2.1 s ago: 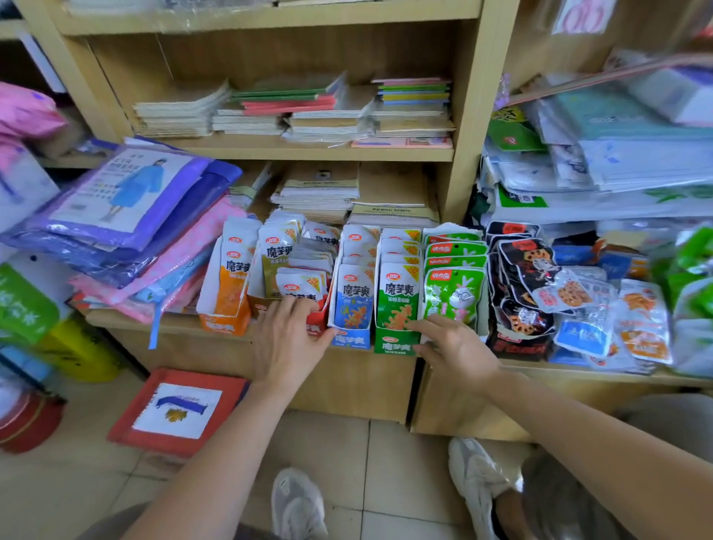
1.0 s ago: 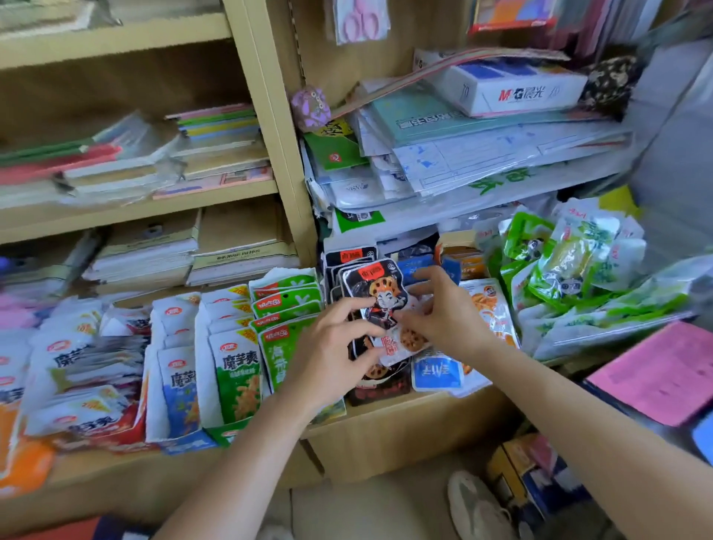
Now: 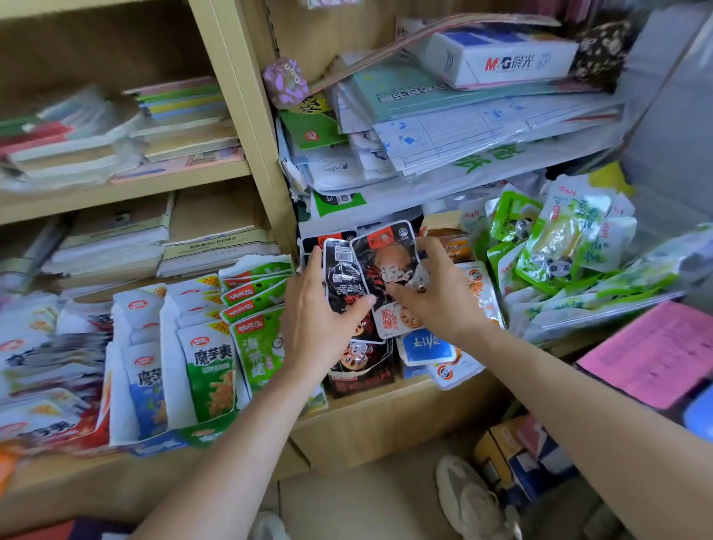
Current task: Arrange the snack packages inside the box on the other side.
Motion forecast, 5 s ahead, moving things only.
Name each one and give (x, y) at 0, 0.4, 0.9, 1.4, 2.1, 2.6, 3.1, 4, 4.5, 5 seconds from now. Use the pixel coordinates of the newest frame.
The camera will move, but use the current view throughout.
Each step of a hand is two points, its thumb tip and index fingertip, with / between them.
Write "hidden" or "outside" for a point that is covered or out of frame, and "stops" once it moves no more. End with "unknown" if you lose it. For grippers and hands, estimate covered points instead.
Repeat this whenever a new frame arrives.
black and white lotus root snack pack: (392, 276) (393, 273) (383, 272) (374, 286) (361, 278) (378, 340) stops
black snack pack with barcode: (345, 278) (345, 278) (342, 282) (320, 265) hidden hidden hidden hidden (325, 263) (325, 263)
blue and white fish snack packet: (427, 343) (427, 343) (427, 343) (427, 343) (438, 314) (433, 296) (431, 291) (419, 293) (411, 290) (419, 277)
left hand: (373, 293)/(314, 242) (377, 292)/(317, 240) (394, 299)/(323, 238) (374, 319)/(374, 288) (366, 323)/(370, 308) (423, 352)/(420, 349) (416, 307)/(404, 299) (404, 289)/(397, 281) (395, 281)/(392, 273) (415, 304)/(413, 248)
right hand: (389, 283)/(408, 246) (398, 281)/(409, 231) (396, 292)/(406, 236) (381, 313)/(399, 249) (432, 327)/(417, 296) (438, 306)/(429, 290) (440, 289)/(437, 276) (443, 297)/(448, 270) (442, 308)/(445, 305) (429, 289)/(450, 289)

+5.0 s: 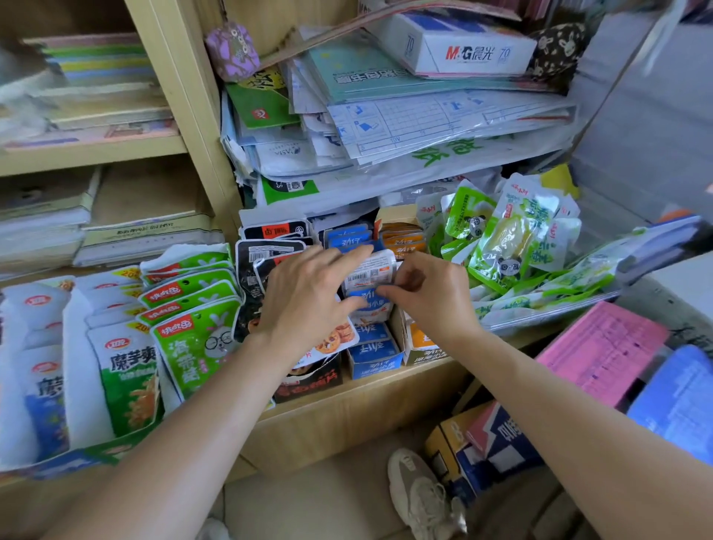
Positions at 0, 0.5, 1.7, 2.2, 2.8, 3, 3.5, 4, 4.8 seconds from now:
black and white lotus root snack pack: (323, 328) (323, 328) (323, 328) (323, 328) (323, 328) (323, 328) (307, 359) (305, 347) (279, 279)
blue and white fish snack packet: (369, 274) (360, 296) (363, 297) (356, 300) (360, 294) (363, 302) (356, 294) (361, 302) (365, 312)
left hand: (365, 302)/(364, 243) (348, 307)/(352, 289) (355, 303)/(347, 259) (352, 308)/(337, 285) (345, 284)/(340, 271) (350, 291)/(345, 272) (343, 285)/(335, 278) (345, 294)/(331, 290) (346, 294)/(333, 299)
right hand: (380, 286)/(402, 287) (382, 257)/(391, 250) (388, 253)/(380, 261) (371, 289)/(367, 287) (385, 379)/(372, 354) (381, 373)/(382, 357) (339, 355)/(340, 348) (351, 350)/(363, 334) (397, 377)/(388, 372)

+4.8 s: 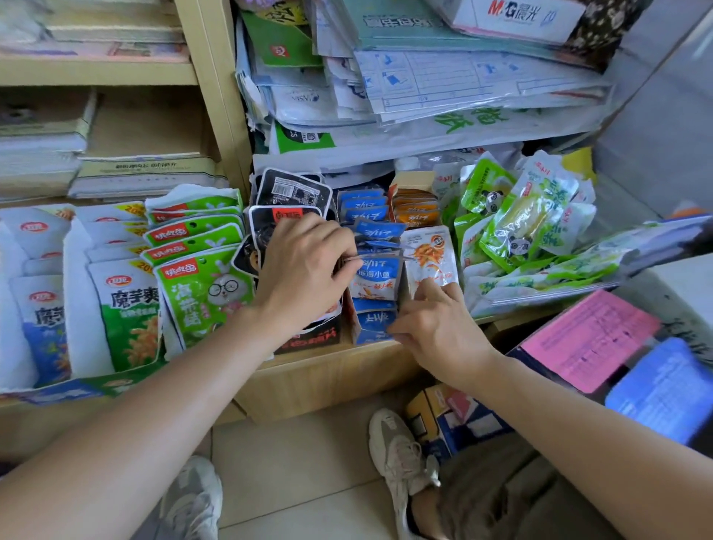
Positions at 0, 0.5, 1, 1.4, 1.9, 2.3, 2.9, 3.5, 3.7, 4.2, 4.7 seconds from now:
blue and white fish snack packet: (375, 275) (391, 302) (390, 303) (391, 299) (391, 292) hidden hidden hidden hidden hidden hidden
blue and white fish snack packet: hidden (393, 342) (393, 342) (397, 339) (392, 330) (385, 308) (378, 318) (373, 302) (372, 301) (380, 311) (387, 317)
blue snack display box: (371, 271) (380, 289) (382, 286) (382, 285) (372, 268) stops
left hand: (357, 255)/(343, 259) (370, 284)/(361, 282) (371, 288)/(362, 286) (373, 290)/(359, 289) (372, 281)/(357, 283) (392, 317)/(376, 279) (368, 254)/(362, 240) (372, 244)/(386, 179) (373, 242)/(379, 176) (379, 253)/(384, 188) (396, 258)/(394, 226)
right hand: (396, 341)/(387, 336) (405, 362)/(405, 320) (385, 377)/(403, 325) (376, 355)/(400, 324) (410, 332)/(417, 316) (410, 317)/(404, 304) (391, 348)/(387, 341) (376, 333)/(379, 276) (365, 354)/(371, 295) (387, 353)/(385, 292) (384, 346)/(394, 277)

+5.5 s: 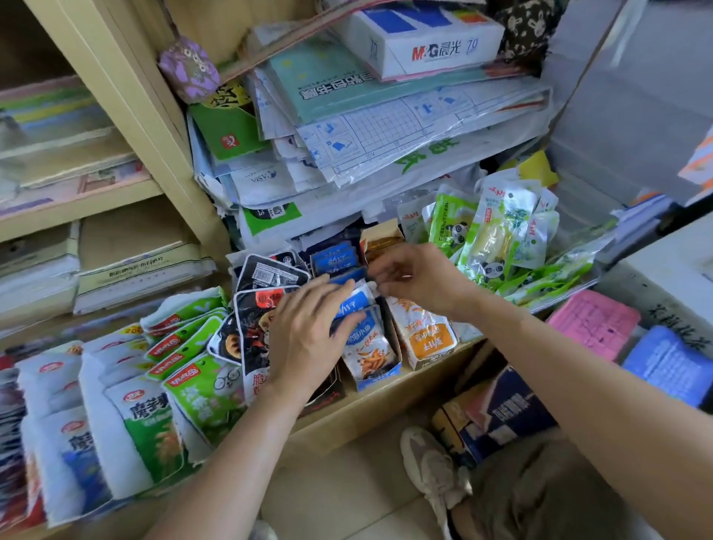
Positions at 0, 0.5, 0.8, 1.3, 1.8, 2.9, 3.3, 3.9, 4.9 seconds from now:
blue and white fish snack packet: (369, 354) (369, 354) (369, 354) (369, 354) (369, 354) (371, 368) (371, 368) (388, 355) (374, 353)
left hand: (358, 311)/(344, 286) (350, 307)/(342, 281) (349, 306)/(338, 278) (367, 328)/(366, 291) (366, 323)/(360, 272) (362, 326)/(359, 282) (361, 325)/(357, 283) (360, 331)/(359, 287) (350, 325)/(357, 291)
right hand: (381, 289)/(375, 279) (371, 268)/(373, 264) (372, 268)/(366, 263) (395, 407)/(377, 382) (429, 415)/(399, 391) (394, 395)/(371, 371) (390, 396)/(365, 366) (395, 363)/(392, 352) (377, 353)/(390, 328)

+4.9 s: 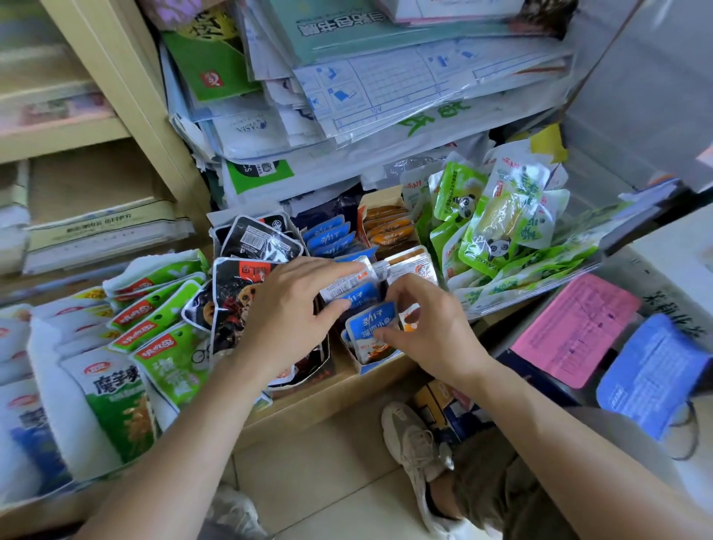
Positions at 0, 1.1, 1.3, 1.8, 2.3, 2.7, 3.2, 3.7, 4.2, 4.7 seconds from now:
blue and white fish snack packet: (348, 281) (346, 270) (357, 277) (368, 298) (453, 252) (375, 322) (365, 330) stops
blue and white fish snack packet: hidden hidden hidden hidden hidden hidden hidden (398, 223) (433, 305) (411, 295)
blue and white fish snack packet: (372, 331) (368, 319) (366, 316) (374, 330) (372, 317) (362, 292) hidden hidden hidden hidden
left hand: (345, 299)/(355, 263) (331, 256)/(332, 252) (341, 273)/(345, 270) (356, 307)/(358, 291) (349, 298)/(353, 283) (341, 293)/(354, 277) (358, 307)/(355, 303) (351, 303)/(359, 294) (347, 299)/(361, 295) (349, 294)/(355, 284)
right hand: (374, 330)/(389, 304) (369, 311)/(371, 268) (365, 306)/(376, 282) (379, 296)/(378, 288) (482, 243)/(478, 235) (397, 314)/(401, 310) (406, 288)/(396, 260) (437, 210)/(439, 211) (452, 300)/(457, 278) (440, 293)/(444, 290)

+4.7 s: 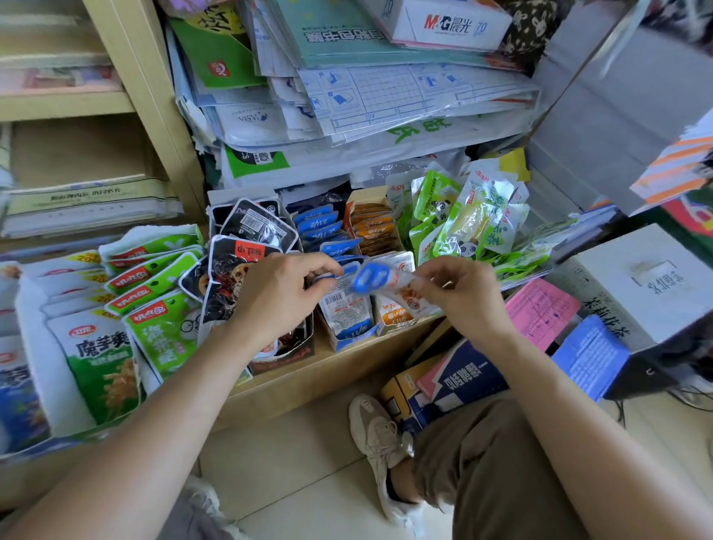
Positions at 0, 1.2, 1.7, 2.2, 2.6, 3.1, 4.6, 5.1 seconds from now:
black and white lotus root snack pack: (230, 284) (230, 284) (230, 284) (230, 284) (230, 284) (230, 284) (264, 356) (254, 332)
blue and white fish snack packet: (390, 283) (347, 299) (355, 306) (356, 315) (364, 322) (355, 322) hidden hidden
left hand: (334, 278)/(340, 269) (354, 293)/(343, 270) (339, 287)/(344, 280) (323, 260)/(325, 244) (341, 277)/(332, 253) (359, 306)/(357, 295) (295, 293)/(296, 283) (239, 311)/(224, 281)
right hand: (416, 282)/(419, 280) (360, 312)/(356, 274) (363, 317)/(367, 289) (368, 331)/(364, 306) (375, 333)/(369, 302) (373, 315)/(376, 313) (318, 390)/(310, 341) (305, 365)/(289, 340)

